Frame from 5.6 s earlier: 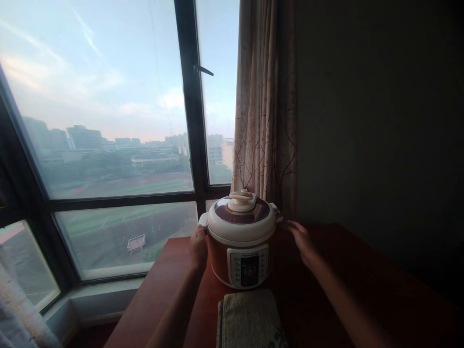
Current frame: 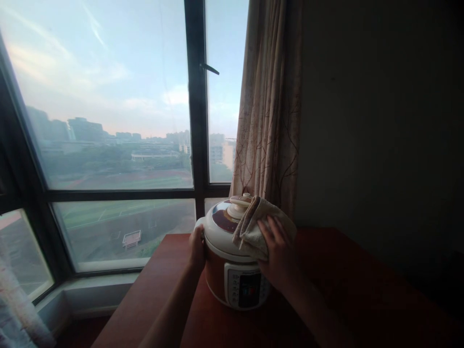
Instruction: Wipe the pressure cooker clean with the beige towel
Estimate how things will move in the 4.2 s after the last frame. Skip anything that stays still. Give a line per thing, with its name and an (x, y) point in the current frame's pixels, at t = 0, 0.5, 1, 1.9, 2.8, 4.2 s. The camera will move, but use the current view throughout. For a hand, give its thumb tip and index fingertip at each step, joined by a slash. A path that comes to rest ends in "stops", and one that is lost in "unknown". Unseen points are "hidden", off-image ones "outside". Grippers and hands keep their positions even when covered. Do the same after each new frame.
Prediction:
beige towel: (262, 228) (262, 199) (263, 204) (264, 214) (261, 233) (256, 194)
right hand: (262, 252)/(257, 220) (259, 204)/(255, 199) unknown

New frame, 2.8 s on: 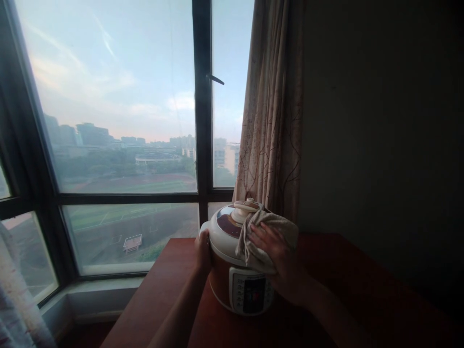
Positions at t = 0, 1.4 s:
beige towel: (265, 238) (260, 199)
right hand: (259, 266)/(245, 237) (263, 206)/(259, 204)

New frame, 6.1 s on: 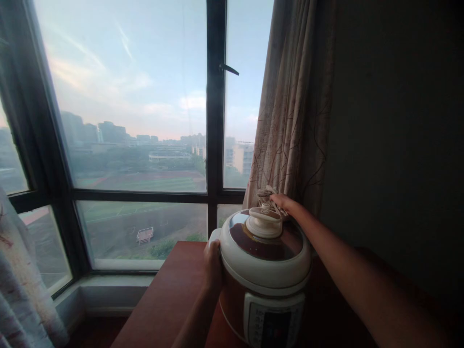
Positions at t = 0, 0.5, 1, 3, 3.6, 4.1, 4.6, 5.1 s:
white and brown pressure cooker: (264, 278) (265, 280) (265, 281) (283, 300) (283, 300) (283, 300) (278, 287) (279, 281)
beige towel: (270, 199) (251, 201) (295, 222) (281, 265) (201, 309) (223, 218) (235, 238) (246, 209)
right hand: (262, 198)/(265, 197) (253, 204)/(253, 205) (289, 228)/(287, 228) (266, 293)/(263, 254) outside/(202, 285) (302, 220)/(295, 215) (305, 220)/(291, 225) (308, 221)/(292, 226)

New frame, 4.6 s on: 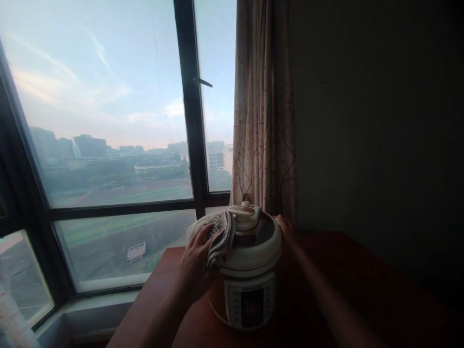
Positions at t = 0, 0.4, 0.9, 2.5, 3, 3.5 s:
beige towel: (215, 235) (225, 208) (218, 225) (222, 214) (252, 259) (234, 251)
left hand: (220, 256)/(226, 230) (224, 204)/(226, 203) (224, 238)/(234, 223) (227, 218)/(232, 213) (275, 293)/(280, 250) (239, 273)/(241, 246)

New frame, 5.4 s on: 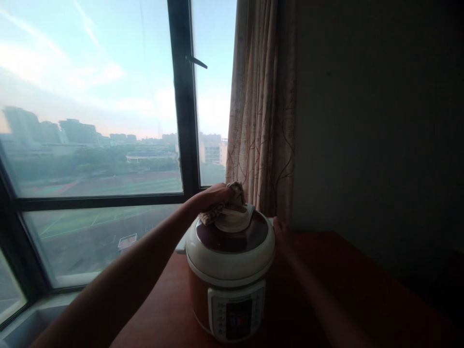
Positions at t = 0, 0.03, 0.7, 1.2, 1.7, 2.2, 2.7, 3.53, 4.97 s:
beige towel: (225, 201) (226, 202) (213, 201) (210, 214) (197, 237) (204, 214) (227, 196) (183, 258) (342, 256)
left hand: (233, 196)/(232, 202) (236, 197)/(234, 202) (218, 200)/(221, 203) (214, 224)/(225, 213) (208, 260)/(223, 232) (211, 221)/(219, 212) (210, 214)/(216, 210) (205, 289)/(196, 251) (224, 271)/(232, 258)
right hand: (274, 215)/(264, 223) (274, 215)/(264, 223) (273, 215)/(264, 226) (273, 215)/(264, 225) (272, 215)/(263, 224) (272, 214)/(263, 224) (272, 215)/(264, 225) (272, 214)/(263, 220) (332, 271)/(340, 247)

